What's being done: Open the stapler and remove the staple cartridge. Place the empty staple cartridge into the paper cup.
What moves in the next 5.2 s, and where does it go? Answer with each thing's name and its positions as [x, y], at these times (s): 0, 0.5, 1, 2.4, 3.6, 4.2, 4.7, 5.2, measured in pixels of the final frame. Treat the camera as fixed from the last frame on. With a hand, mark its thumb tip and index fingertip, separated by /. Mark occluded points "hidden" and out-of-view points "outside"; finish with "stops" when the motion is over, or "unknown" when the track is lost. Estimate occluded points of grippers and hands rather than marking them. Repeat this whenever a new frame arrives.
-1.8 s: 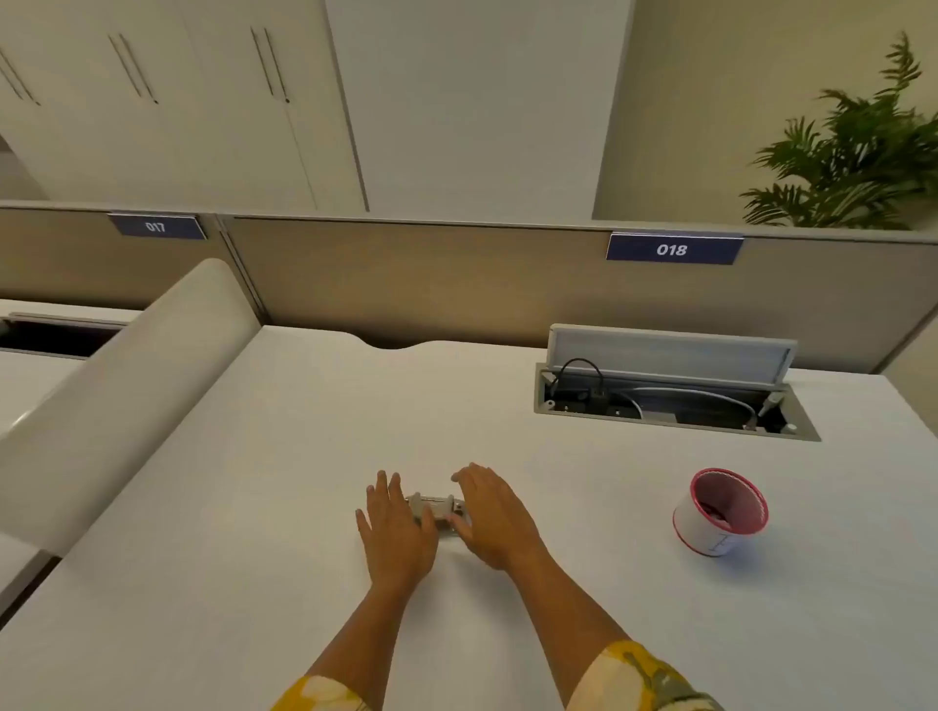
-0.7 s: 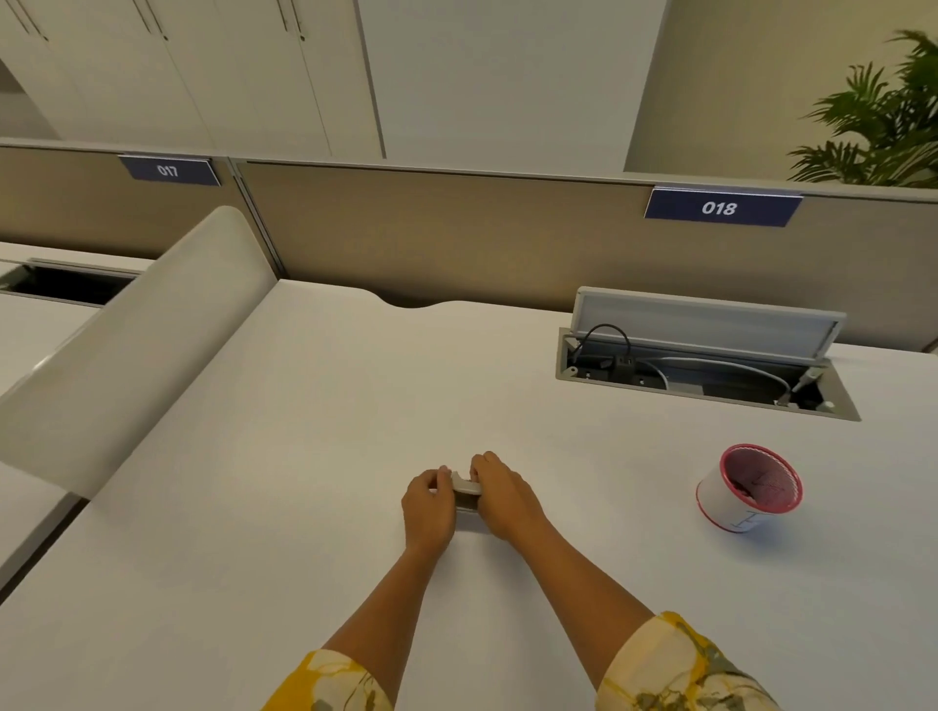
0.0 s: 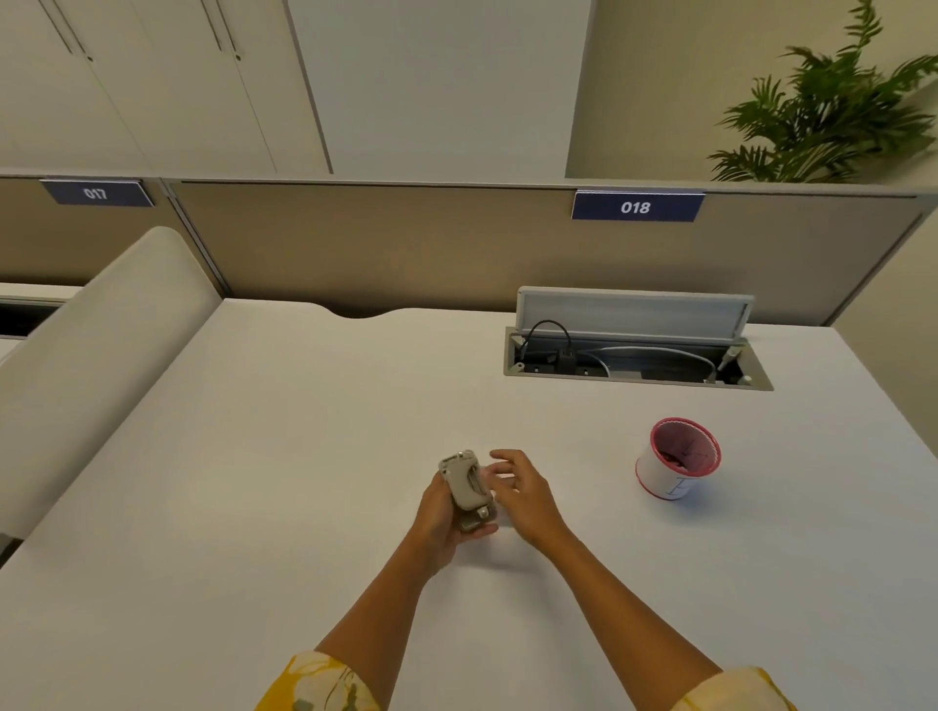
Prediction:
grey hole punch (stapler-like body): [467, 488] [502, 495] [509, 503] [525, 485] [585, 481] [582, 550] [598, 562] [598, 562]
clear plastic tray: hidden hidden hidden hidden [516, 498] [523, 496] [548, 495] [581, 497]
left hand: [465, 466]/[487, 470] [503, 474]/[524, 485] [510, 481]/[530, 491] [508, 470]/[540, 488] [499, 505]/[517, 487] [506, 496]/[521, 490] [533, 491]/[547, 493] [565, 486]/[582, 489]
right hand: [483, 470]/[487, 457] [521, 457]/[507, 472] [528, 464]/[519, 478] [504, 485]/[524, 454] [602, 471]/[588, 459] [601, 533]/[588, 528] [620, 521]/[610, 518] [611, 485]/[606, 485]

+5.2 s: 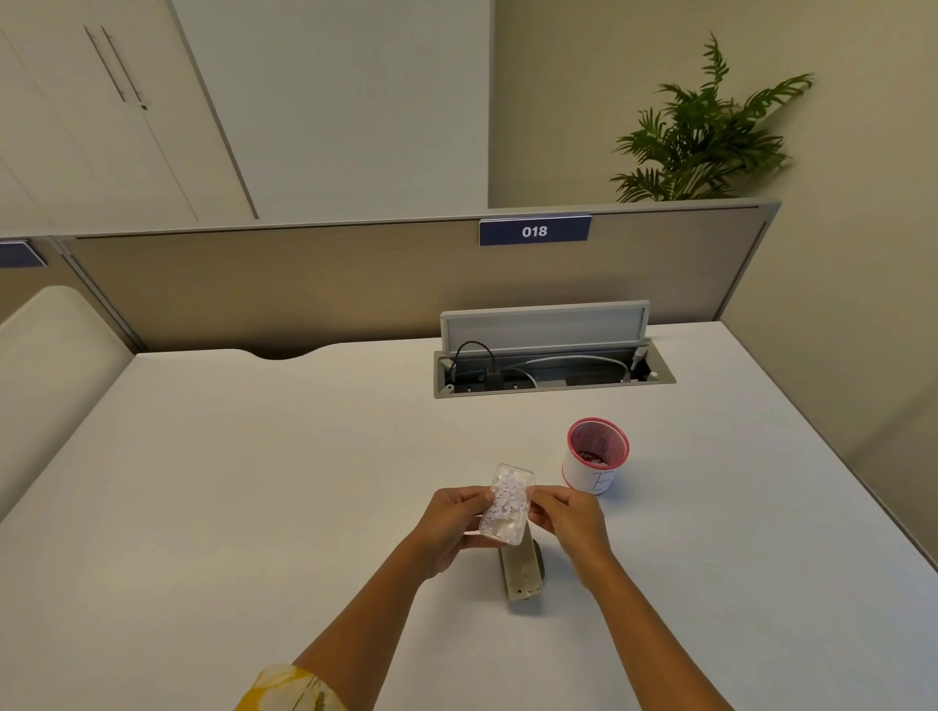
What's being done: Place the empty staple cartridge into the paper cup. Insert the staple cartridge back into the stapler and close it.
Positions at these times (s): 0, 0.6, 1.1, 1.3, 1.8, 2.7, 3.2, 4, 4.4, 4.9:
grey hole punch (stapler-like body): [520, 566] [520, 566] [520, 566] [520, 566] [520, 566] [520, 566] [520, 566] [520, 566] [523, 565] [520, 537]
clear plastic tray: [507, 504] [611, 434] [605, 433] [599, 439] [593, 447] [604, 443] [594, 425] [486, 510] [494, 525] [479, 520]
left hand: [490, 496]/[507, 497] [537, 455]/[543, 442] [571, 493]/[585, 444] [572, 495]/[586, 447] [569, 497]/[585, 447] [568, 503]/[582, 452] [536, 467]/[542, 451] [488, 507]/[492, 510] [495, 522]/[499, 521] [480, 516]/[486, 515]
right hand: [533, 489]/[529, 489] [640, 434]/[641, 438] [621, 430]/[627, 428] [610, 438]/[617, 432] [606, 456]/[616, 443] [619, 447]/[629, 444] [622, 432]/[624, 437] [539, 512]/[537, 520] [537, 548]/[542, 559] [543, 524]/[537, 541]

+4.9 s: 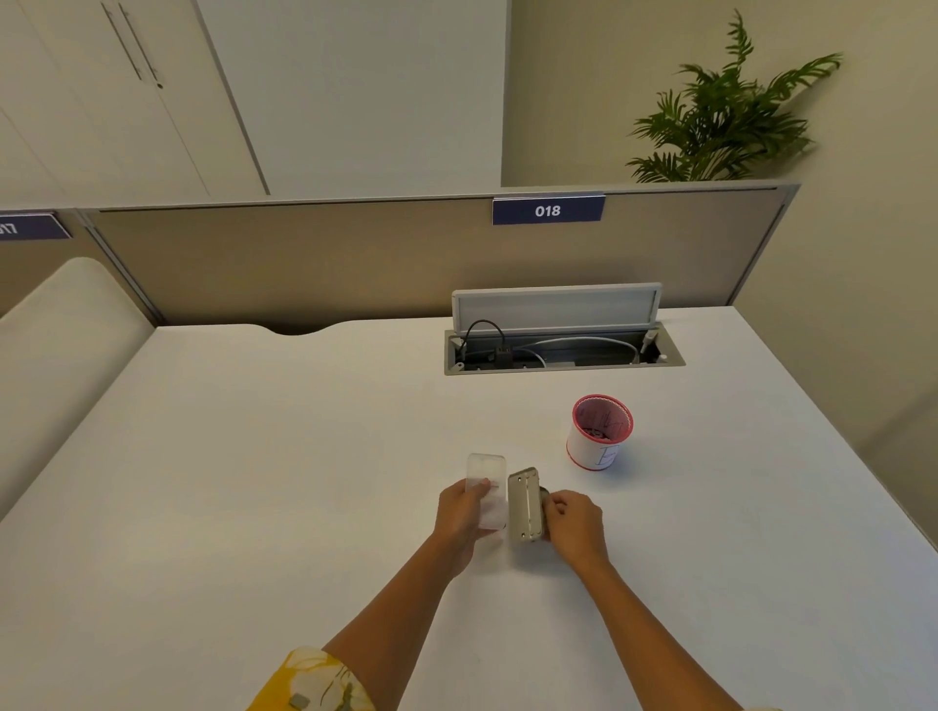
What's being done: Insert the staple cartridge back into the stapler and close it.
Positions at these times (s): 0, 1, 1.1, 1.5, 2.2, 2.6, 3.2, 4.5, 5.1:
grey hole punch (stapler-like body): [526, 504] [486, 483] [485, 481] [488, 477] [471, 490] [477, 510] [490, 496] [468, 472] [475, 471]
left hand: [487, 485]/[493, 485] [465, 462]/[504, 464] [467, 465]/[506, 464] [476, 464]/[504, 463] [464, 465]/[486, 466] [464, 475]/[497, 487] [478, 504]/[497, 504] [474, 492]/[472, 456] [484, 486]/[471, 452]
right hand: [548, 495]/[542, 511] [482, 465]/[500, 453] [479, 465]/[499, 449] [484, 465]/[502, 452] [505, 469]/[516, 462] [504, 480]/[493, 476] [516, 480]/[509, 472] [498, 491]/[491, 484] [507, 491]/[504, 481]

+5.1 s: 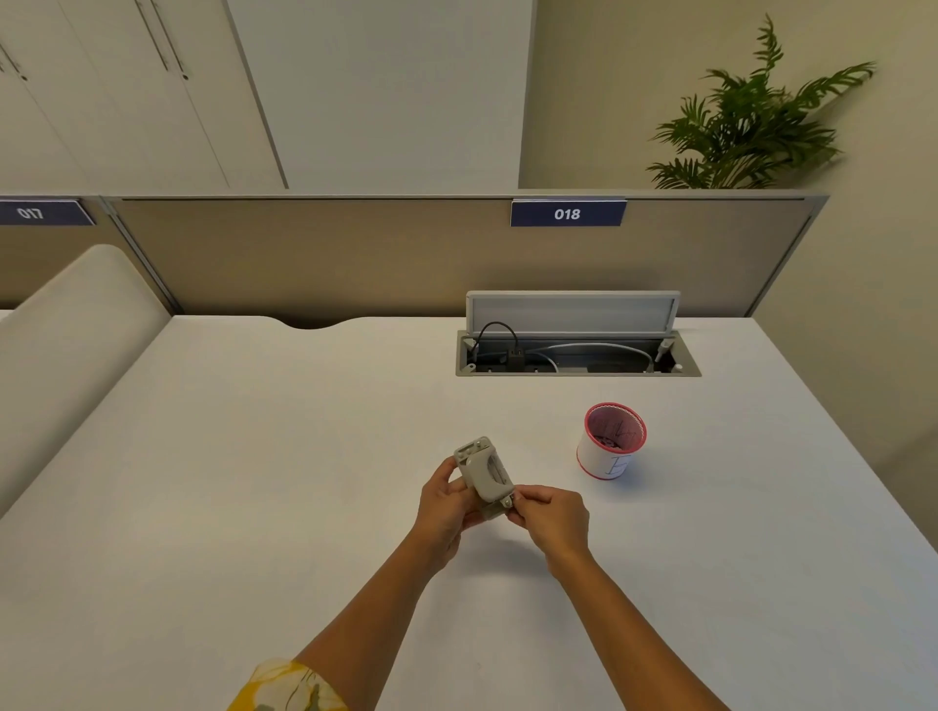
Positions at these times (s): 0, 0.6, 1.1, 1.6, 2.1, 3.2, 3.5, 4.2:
grey hole punch (stapler-like body): [485, 475] [473, 474] [477, 476] [478, 495] [475, 489] [417, 434] [408, 402] [399, 379]
left hand: [493, 490]/[481, 455] [487, 486]/[466, 453] [484, 500]/[470, 458] [442, 486]/[472, 481] [442, 478]/[459, 470] [393, 438]/[404, 421] [383, 408]/[397, 391] [390, 406]/[379, 376]
right hand: [516, 497]/[513, 486] [493, 503]/[492, 487] [504, 500]/[508, 485] [510, 513]/[504, 489] [508, 506]/[504, 483] [445, 438]/[449, 426] [432, 405]/[438, 396] [433, 387]/[422, 376]

